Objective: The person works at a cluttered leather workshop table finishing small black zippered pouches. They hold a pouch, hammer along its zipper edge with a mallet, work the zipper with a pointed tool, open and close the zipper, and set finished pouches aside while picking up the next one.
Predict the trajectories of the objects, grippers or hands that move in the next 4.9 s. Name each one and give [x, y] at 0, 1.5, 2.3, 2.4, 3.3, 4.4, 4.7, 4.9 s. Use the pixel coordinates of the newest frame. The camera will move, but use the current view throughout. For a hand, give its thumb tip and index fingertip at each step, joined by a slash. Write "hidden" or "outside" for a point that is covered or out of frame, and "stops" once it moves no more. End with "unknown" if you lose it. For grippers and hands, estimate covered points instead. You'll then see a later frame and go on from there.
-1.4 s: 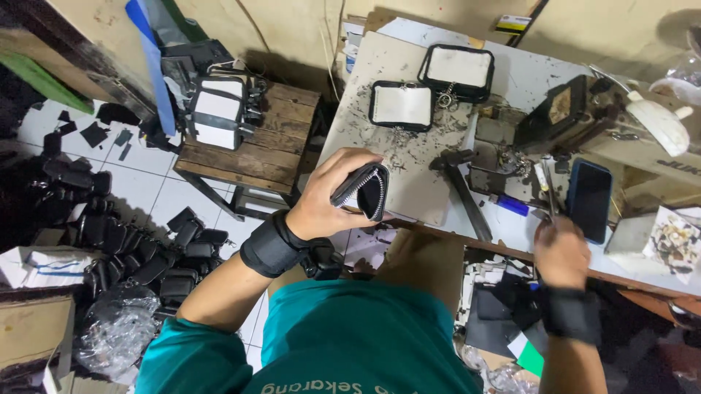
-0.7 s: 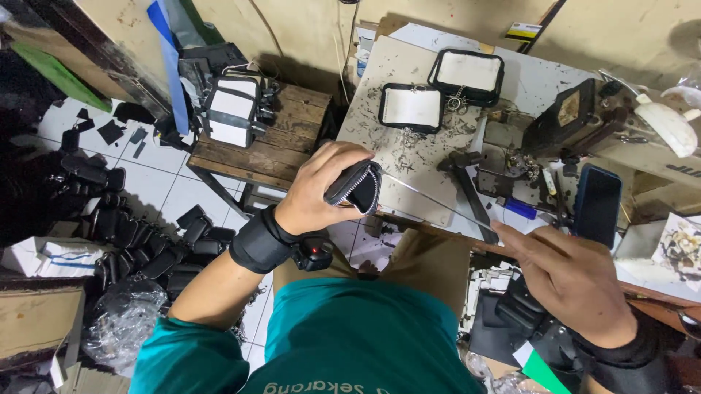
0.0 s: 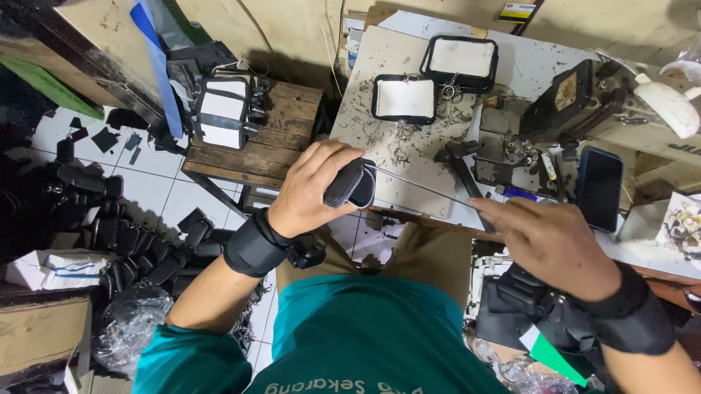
black zippered pouch: [352, 184] [346, 190] [351, 189] [351, 186] [352, 173] [338, 176] [330, 158] [332, 158]
long thin metal screwdriver: [447, 198] [437, 207] [440, 201] [441, 202] [442, 206] [478, 190] [433, 212] [407, 211]
left hand: [366, 199]/[360, 153] [376, 211]/[365, 156] [365, 206]/[367, 157] [366, 202]/[364, 153] [366, 192]/[363, 144] [364, 205]/[357, 137] [362, 187]/[332, 112] [361, 192]/[336, 113]
right hand: [508, 224]/[476, 198] [471, 225]/[461, 213] [472, 216]/[465, 205] [478, 217]/[467, 205] [476, 218]/[465, 208] [511, 214]/[499, 198] [477, 248]/[463, 222] [461, 251]/[439, 232]

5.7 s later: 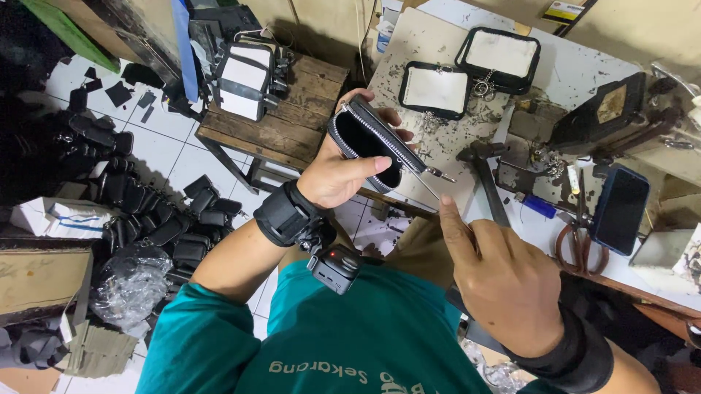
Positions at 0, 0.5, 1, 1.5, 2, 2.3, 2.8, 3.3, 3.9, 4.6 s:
black zippered pouch: [371, 141] [365, 139] [357, 136] [355, 124] [353, 122] [346, 129] [344, 127] [350, 123] [348, 131] [359, 151]
long thin metal screwdriver: [428, 187] [424, 180] [413, 178] [418, 165] [410, 157] [410, 166] [404, 165] [407, 158] [410, 175] [412, 190]
left hand: [387, 162]/[374, 99] [378, 156]/[365, 96] [378, 157]/[360, 94] [372, 138]/[355, 79] [381, 144]/[348, 83] [355, 152]/[342, 76] [362, 140]/[345, 84] [369, 138]/[348, 75] [385, 174]/[345, 89] [383, 182]/[360, 113]
right hand: [482, 230]/[444, 199] [479, 222]/[440, 191] [462, 216]/[428, 188] [467, 204]/[430, 176] [463, 199]/[426, 165] [469, 202]/[426, 176] [455, 206]/[418, 173] [457, 199]/[421, 167] [448, 207]/[434, 196] [437, 218]/[431, 205]

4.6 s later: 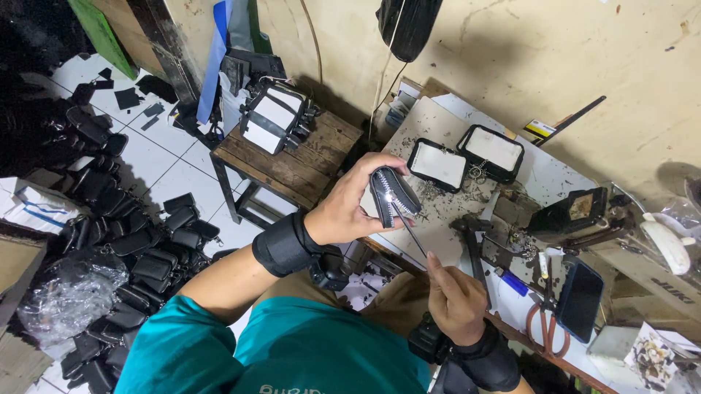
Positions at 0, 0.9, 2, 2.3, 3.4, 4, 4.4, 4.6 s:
long thin metal screwdriver: [416, 241] [427, 244] stops
right hand: [434, 271]/[433, 257] [460, 271]/[442, 259] [462, 269]/[448, 258] [461, 262]/[447, 259] [462, 273]/[450, 262] stops

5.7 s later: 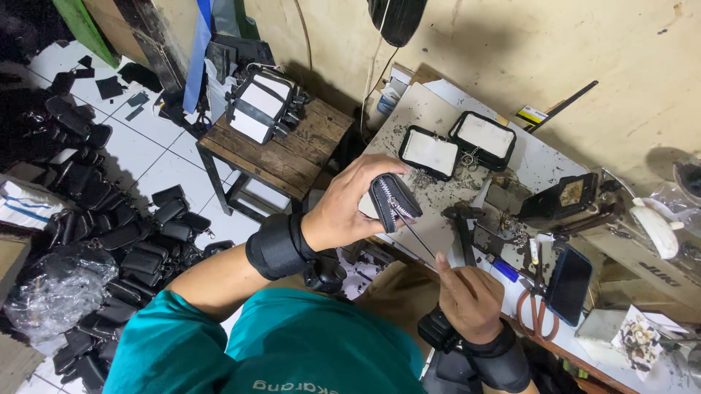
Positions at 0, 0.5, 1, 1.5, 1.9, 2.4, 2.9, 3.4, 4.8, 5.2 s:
black zippered pouch: [393, 200] [392, 205] [391, 200] [390, 198] [389, 195] [391, 195] [361, 176] [377, 179] [388, 221] [389, 223]
long thin metal screwdriver: [424, 244] [424, 245] [423, 245] [427, 242] [424, 241] [422, 235] [493, 213] [495, 227] [456, 249] [455, 248]
left hand: [408, 225]/[406, 171] [402, 222]/[403, 173] [404, 220]/[402, 168] [406, 223]/[400, 167] [401, 219]/[394, 165] [397, 219]/[392, 163] [371, 166]/[361, 158] [374, 169]/[378, 153] [384, 269]/[419, 201] [383, 271]/[420, 200]
right hand: [458, 269]/[441, 259] [449, 268]/[442, 262] [451, 268]/[440, 258] [457, 263]/[442, 255] [460, 262]/[441, 254] [453, 260]/[438, 250] [501, 264]/[498, 239] [497, 269]/[497, 245] [492, 274]/[475, 250] [485, 270]/[474, 253]

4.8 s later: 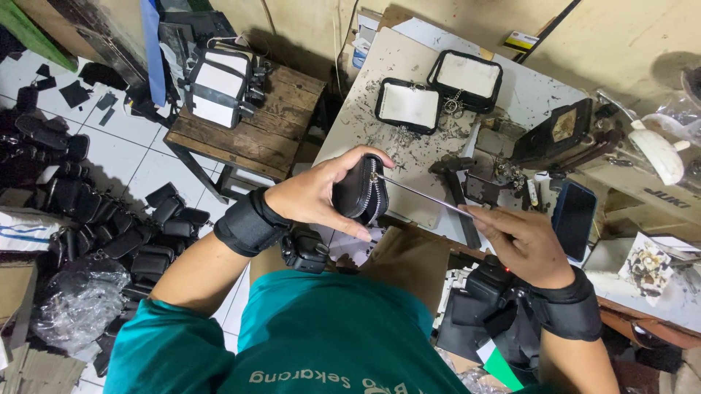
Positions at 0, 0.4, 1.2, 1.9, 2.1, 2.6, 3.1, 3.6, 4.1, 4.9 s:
black zippered pouch: [361, 190] [364, 191] [355, 181] [350, 152] [347, 138] [361, 138] [365, 143] [372, 147] [372, 155] [375, 168]
long thin metal screwdriver: [444, 205] [443, 204] [433, 210] [474, 187] [431, 208] [359, 185] [358, 190] [399, 144] [356, 137] [399, 136]
left hand: [365, 241]/[392, 163] [364, 243]/[394, 161] [371, 127]/[376, 132] [365, 129]/[361, 116] [351, 104]/[340, 106] [367, 98]/[357, 109] [368, 106]/[356, 115] [371, 107]/[361, 123] [365, 114]/[361, 134] [372, 126]/[369, 147]
right hand: [483, 224]/[463, 203] [477, 221]/[462, 206] [475, 210]/[462, 199] [503, 200]/[489, 188] [436, 222]/[436, 210] [365, 194]/[371, 189] [379, 196]/[380, 184] [392, 176]/[403, 171] [382, 165]/[396, 156] [390, 166]/[388, 148]

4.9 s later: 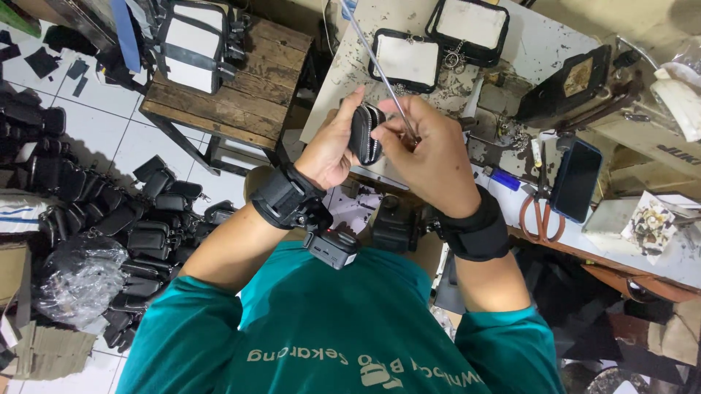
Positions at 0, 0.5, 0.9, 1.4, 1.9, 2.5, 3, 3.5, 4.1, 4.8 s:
black zippered pouch: [367, 134] [362, 131] [365, 124] [365, 136] [345, 157] [348, 163] [350, 157] [350, 140] [348, 142] [328, 127]
long thin metal screwdriver: [392, 95] [366, 107] [366, 103] [375, 86] [450, 154] [445, 163] [444, 170] [435, 180] [431, 189] [500, 185]
left hand: [362, 84]/[360, 109] [357, 80]/[368, 111] [356, 72]/[357, 94] [383, 194]/[373, 87] [366, 183]/[367, 121] [368, 183]/[373, 136] [368, 192]/[370, 133] [373, 185]/[371, 125] [373, 183]/[369, 125] [364, 144]/[340, 91]
right hand: [382, 131]/[380, 110] [372, 161]/[395, 114] [374, 155]/[389, 108] [381, 144]/[387, 141] [479, 170]/[464, 161] [481, 182]/[474, 175] [474, 184]/[477, 188] [461, 189]/[475, 190] [459, 196]/[469, 196] [506, 212]/[506, 203]

